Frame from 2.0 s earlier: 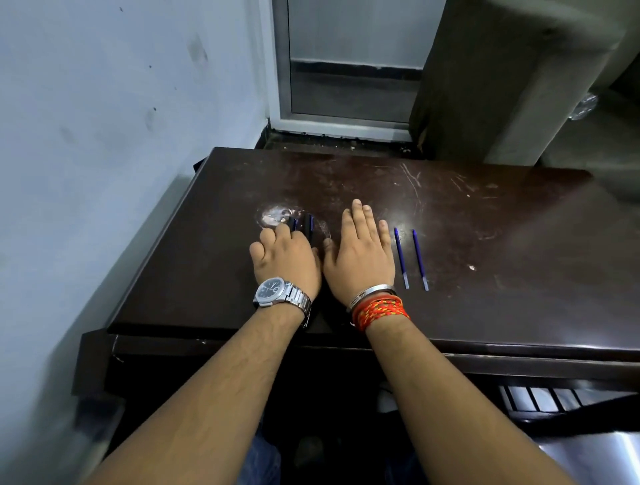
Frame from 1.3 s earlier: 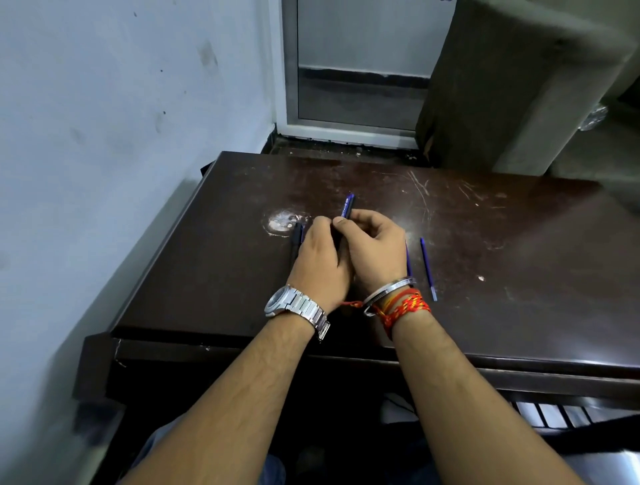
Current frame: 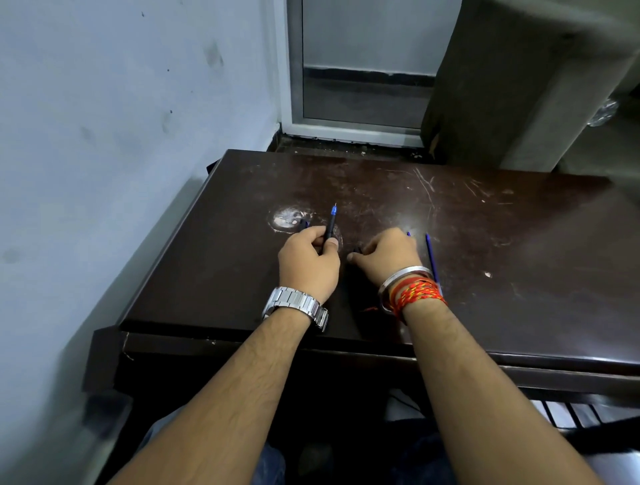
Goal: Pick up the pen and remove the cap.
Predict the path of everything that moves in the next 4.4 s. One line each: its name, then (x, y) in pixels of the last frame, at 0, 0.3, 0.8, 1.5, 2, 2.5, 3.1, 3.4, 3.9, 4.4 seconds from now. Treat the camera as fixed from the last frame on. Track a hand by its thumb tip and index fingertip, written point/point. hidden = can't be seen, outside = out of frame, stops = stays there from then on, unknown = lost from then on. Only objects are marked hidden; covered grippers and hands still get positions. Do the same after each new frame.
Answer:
black pen barrel: (329, 231) (339, 241) (339, 241) (333, 241) (333, 243) (330, 241) (332, 239) (333, 238) (336, 239) (328, 239)
black pen grip with blue tip: (333, 213) (338, 211) (349, 207) (340, 208) (341, 205) (338, 206) (342, 204) (340, 204) (347, 198) (380, 201)
left hand: (332, 239)/(335, 232) (346, 245)/(347, 236) (352, 239)/(349, 237) (345, 240)/(346, 245) (343, 239)/(342, 247) (340, 236)/(339, 245) (345, 233)/(346, 235) (342, 235)/(344, 242) (349, 234)/(350, 231) (336, 232)/(340, 239)
right hand: (349, 253)/(364, 263) (340, 206)/(344, 233) (337, 211)/(346, 225) (345, 214)/(346, 199) (337, 206)/(357, 198) (335, 211)/(355, 201) (346, 212)/(355, 199) (337, 208)/(355, 199) (354, 200)/(366, 192) (376, 200)/(387, 199)

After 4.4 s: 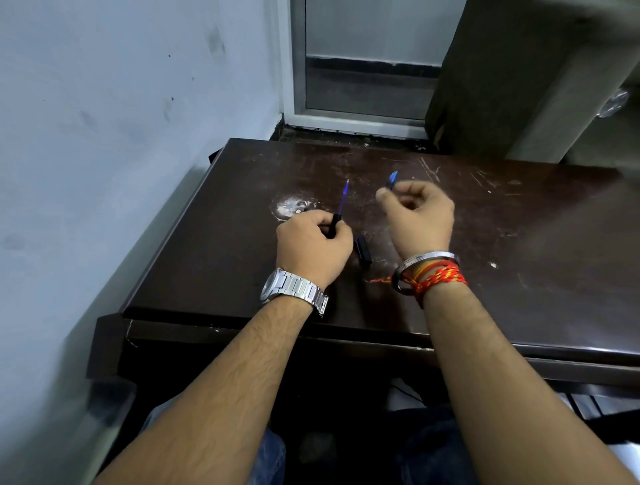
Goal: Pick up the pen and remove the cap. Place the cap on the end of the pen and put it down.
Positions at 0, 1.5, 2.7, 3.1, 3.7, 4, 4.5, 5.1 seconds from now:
black pen barrel: (333, 227) (322, 222) hidden hidden (358, 234) stops
black pen grip with blue tip: (392, 181) (404, 246) (404, 246) (404, 246) (404, 246) (404, 246) hidden hidden
blue ink refill: (343, 197) (380, 202) (323, 222) stops
blue ink refill: (418, 239) (418, 239) (418, 239) (419, 239) (410, 183) (397, 173) (372, 184) (375, 195)
left hand: (341, 220)/(345, 227) (340, 218)/(339, 231) (323, 254)/(314, 256) (333, 229)/(325, 248) (373, 236)/(380, 231) (376, 241)/(379, 230) (374, 239)/(377, 231) (374, 236)/(375, 231)
right hand: (382, 188)/(393, 187) (390, 180)/(383, 192) (416, 213)/(409, 219) (422, 250)/(442, 254) (405, 200)/(396, 201) (384, 195)/(382, 189) (365, 213)/(363, 209) (360, 213)/(361, 222)

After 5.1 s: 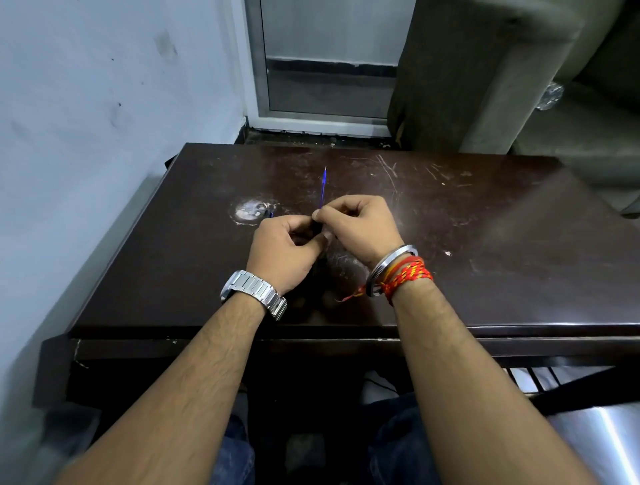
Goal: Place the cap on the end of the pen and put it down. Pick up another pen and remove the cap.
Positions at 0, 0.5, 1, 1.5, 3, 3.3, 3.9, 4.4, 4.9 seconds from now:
black pen grip with blue tip: hidden hidden (368, 234) (362, 187) (327, 184) (313, 195) stops
blue ink refill: (323, 192) (314, 196) (313, 197) (318, 200) (329, 214) hidden hidden hidden hidden
right hand: (314, 211)/(316, 220) (344, 193)/(336, 207) (366, 237)/(376, 236) (361, 203)/(374, 204) (328, 195)/(330, 183) (321, 208)/(315, 203) (309, 204)/(334, 193) (309, 202)/(331, 193) (306, 205)/(323, 199)

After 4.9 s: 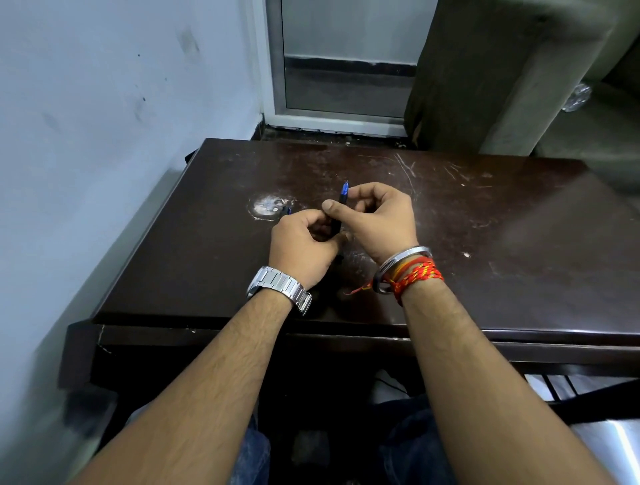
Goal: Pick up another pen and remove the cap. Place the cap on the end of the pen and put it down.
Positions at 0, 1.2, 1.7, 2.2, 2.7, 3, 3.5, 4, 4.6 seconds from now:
black pen barrel: (335, 227) (336, 222) (336, 223) (336, 224) (365, 240) (358, 240) (341, 250) stops
black pen cap with blue clip: hidden hidden hidden hidden hidden (324, 210) (305, 182) (303, 184) (310, 195)
black pen grip with blue tip: (344, 194) (346, 190) (345, 190) (338, 195) (373, 195) (358, 199) (327, 214) (325, 218) hidden
left hand: (348, 235)/(341, 227) (344, 229)/(345, 218) (344, 227)/(346, 222) (338, 228)/(337, 215) (345, 252)/(350, 247) (327, 218)/(323, 212) (316, 188)/(290, 160) (315, 189)/(292, 162) (311, 200)/(305, 176)
right hand: (325, 202)/(342, 197) (334, 190)/(335, 195) (338, 191)/(337, 205) (326, 211)/(329, 219) (362, 203)/(364, 218) (347, 210)/(353, 219) (326, 231)/(330, 233) (325, 236)/(329, 235) (326, 229)/(327, 231)

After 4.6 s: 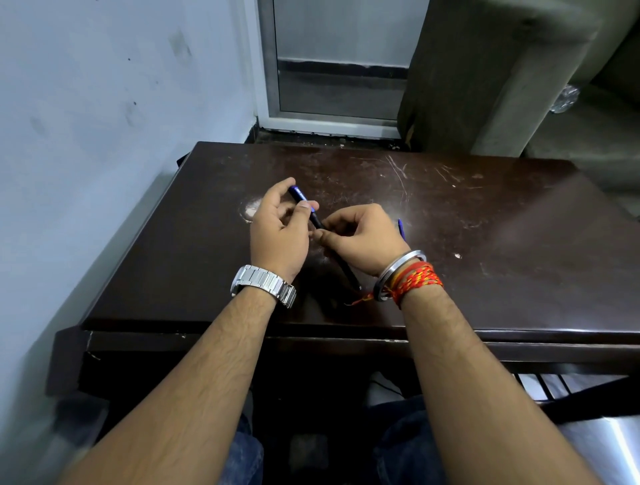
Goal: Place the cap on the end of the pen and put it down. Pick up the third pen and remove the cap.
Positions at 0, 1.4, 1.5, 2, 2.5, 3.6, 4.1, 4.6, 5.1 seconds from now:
black pen barrel: (332, 252) (327, 245) (326, 245) (349, 230) (377, 239) (380, 235) hidden hidden hidden
black pen cap with blue clip: (300, 198) (307, 196) (308, 196) (342, 201) (375, 222) stops
black pen barrel: hidden hidden hidden hidden hidden (273, 232) (272, 233) (325, 226) (310, 206)
black pen cap with blue clip: (277, 218) (277, 218) (277, 218) (277, 218) (277, 218) (276, 219) (276, 219) (339, 190) (302, 182)
left hand: (301, 203)/(295, 179) (306, 208)/(311, 175) (308, 206)/(310, 174) (302, 218)/(294, 201) (291, 241)/(293, 238) (275, 243)/(272, 244) (275, 242)/(270, 243) (323, 229)/(328, 223) (295, 186)/(317, 192)
right hand: (317, 232)/(318, 234) (320, 246)/(323, 207) (319, 247)/(320, 208) (342, 234)/(344, 227) (376, 240)/(385, 238) (370, 242)/(383, 240) (360, 237)/(367, 240) (319, 198)/(316, 215) (302, 196)/(290, 210)

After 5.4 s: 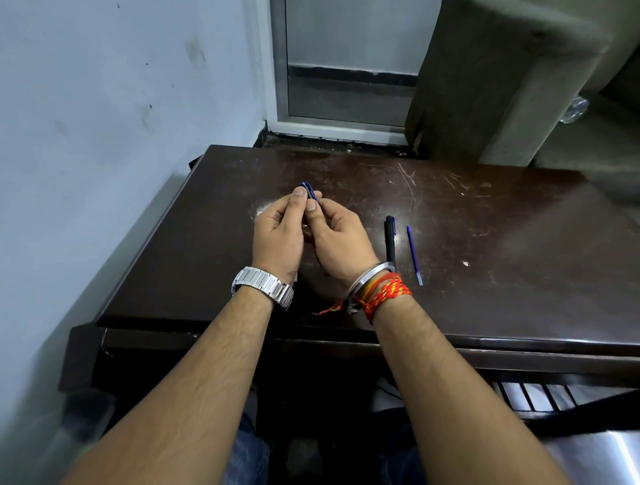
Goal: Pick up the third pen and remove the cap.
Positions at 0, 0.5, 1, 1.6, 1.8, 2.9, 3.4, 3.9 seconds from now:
black pen barrel: (317, 211) (315, 210) (346, 253) (339, 231) (332, 237) (326, 234) stops
black pen cap with blue clip: (309, 191) (304, 189) (283, 198) hidden hidden hidden hidden hidden
black pen grip with blue tip: hidden hidden (338, 196) (352, 195) (349, 198) (345, 193) stops
left hand: (301, 190)/(321, 195) (295, 186)/(317, 193) (273, 185)/(275, 187) (351, 234)/(339, 243) (349, 236)/(342, 250) (341, 229)/(337, 246) (342, 224)/(340, 236) (341, 231)/(337, 247)
right hand: (308, 201)/(293, 208) (307, 205)/(295, 202) (330, 204)/(320, 215) (335, 198)/(348, 204) (335, 198)/(344, 206) (333, 198)/(351, 196) (344, 199)/(348, 183) (338, 194)/(360, 185)

